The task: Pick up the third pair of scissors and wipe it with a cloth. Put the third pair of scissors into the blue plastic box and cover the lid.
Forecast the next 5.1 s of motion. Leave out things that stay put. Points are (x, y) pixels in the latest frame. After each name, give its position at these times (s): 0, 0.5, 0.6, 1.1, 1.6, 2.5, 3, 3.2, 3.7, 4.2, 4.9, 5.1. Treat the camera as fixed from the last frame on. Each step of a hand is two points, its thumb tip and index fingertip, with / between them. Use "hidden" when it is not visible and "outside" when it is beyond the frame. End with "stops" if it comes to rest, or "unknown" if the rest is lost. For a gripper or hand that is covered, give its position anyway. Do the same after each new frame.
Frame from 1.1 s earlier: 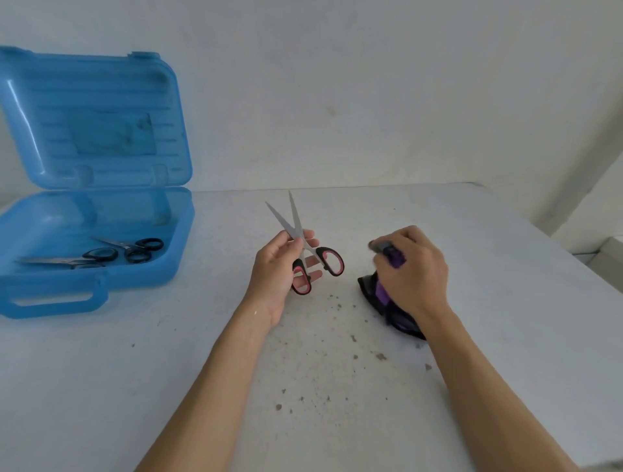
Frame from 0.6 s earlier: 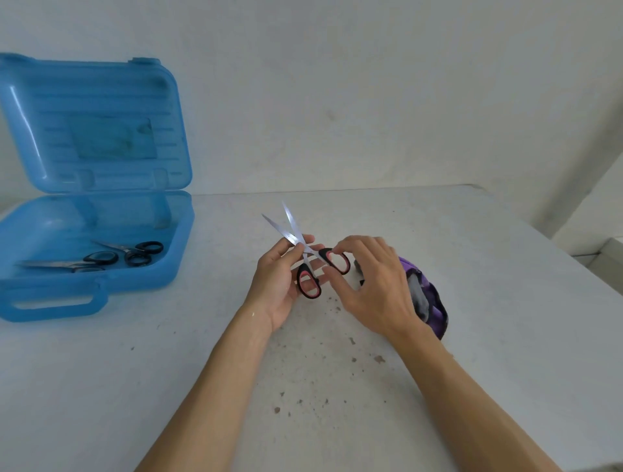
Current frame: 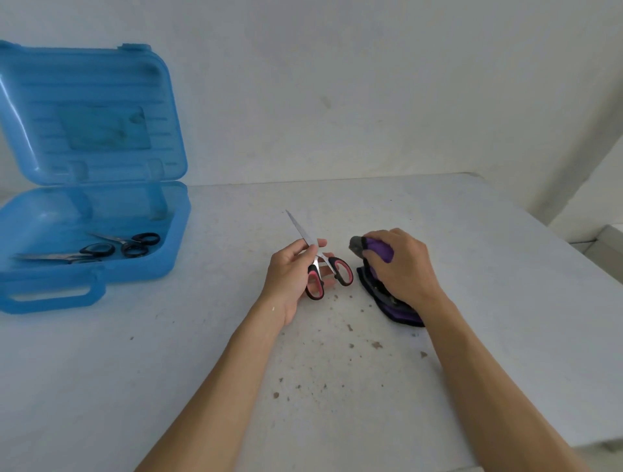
scissors with black and red handles: (319, 258) (326, 260) (331, 263) (325, 252) (303, 235) (111, 201) (63, 257) (59, 257) (59, 257) (59, 257) hidden hidden
purple, grey and black cloth: (386, 283) (372, 282) (380, 283) (388, 283) (390, 263) stops
blue plastic box's hinged lid: (93, 117) (93, 117) (93, 117) (93, 117) (93, 117) (93, 117) (93, 117) (93, 117) (99, 121) (76, 120) (49, 216) (53, 216)
left hand: (313, 247)/(327, 244) (324, 251)/(339, 257) (323, 252)/(340, 258) (315, 243)/(334, 244) (294, 229)/(310, 224) outside (8, 258)/outside (8, 256)/outside (2, 122)/outside outside outside outside
right hand: (369, 251)/(366, 236) (340, 254)/(339, 251) (361, 244)/(360, 240) (374, 246)/(376, 243) (299, 277)/(329, 233) (135, 212)/(156, 209) (96, 262)/(101, 251) (106, 205)/(112, 199) (164, 96)/(182, 82) (163, 84)/(155, 98) (117, 259)/(124, 233) (135, 279)/(128, 260)

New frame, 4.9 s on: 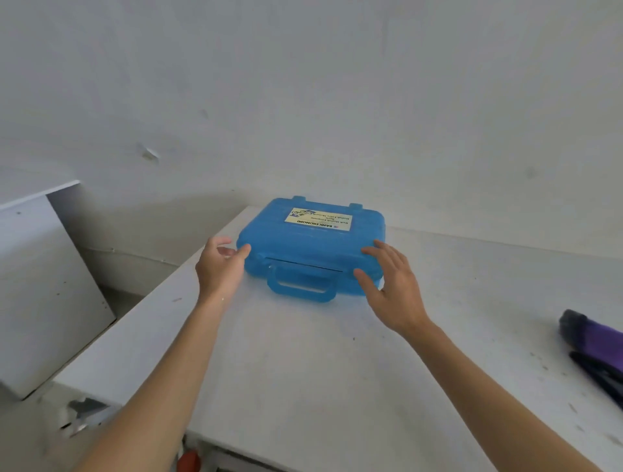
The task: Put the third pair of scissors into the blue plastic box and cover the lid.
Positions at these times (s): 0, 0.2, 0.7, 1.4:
left hand: (246, 244)/(234, 242) (255, 251)/(239, 253) (250, 243)/(242, 250) (251, 255)/(242, 256)
right hand: (359, 273)/(363, 254) (358, 291)/(360, 275) (357, 280)/(362, 269) (363, 282)/(368, 275)

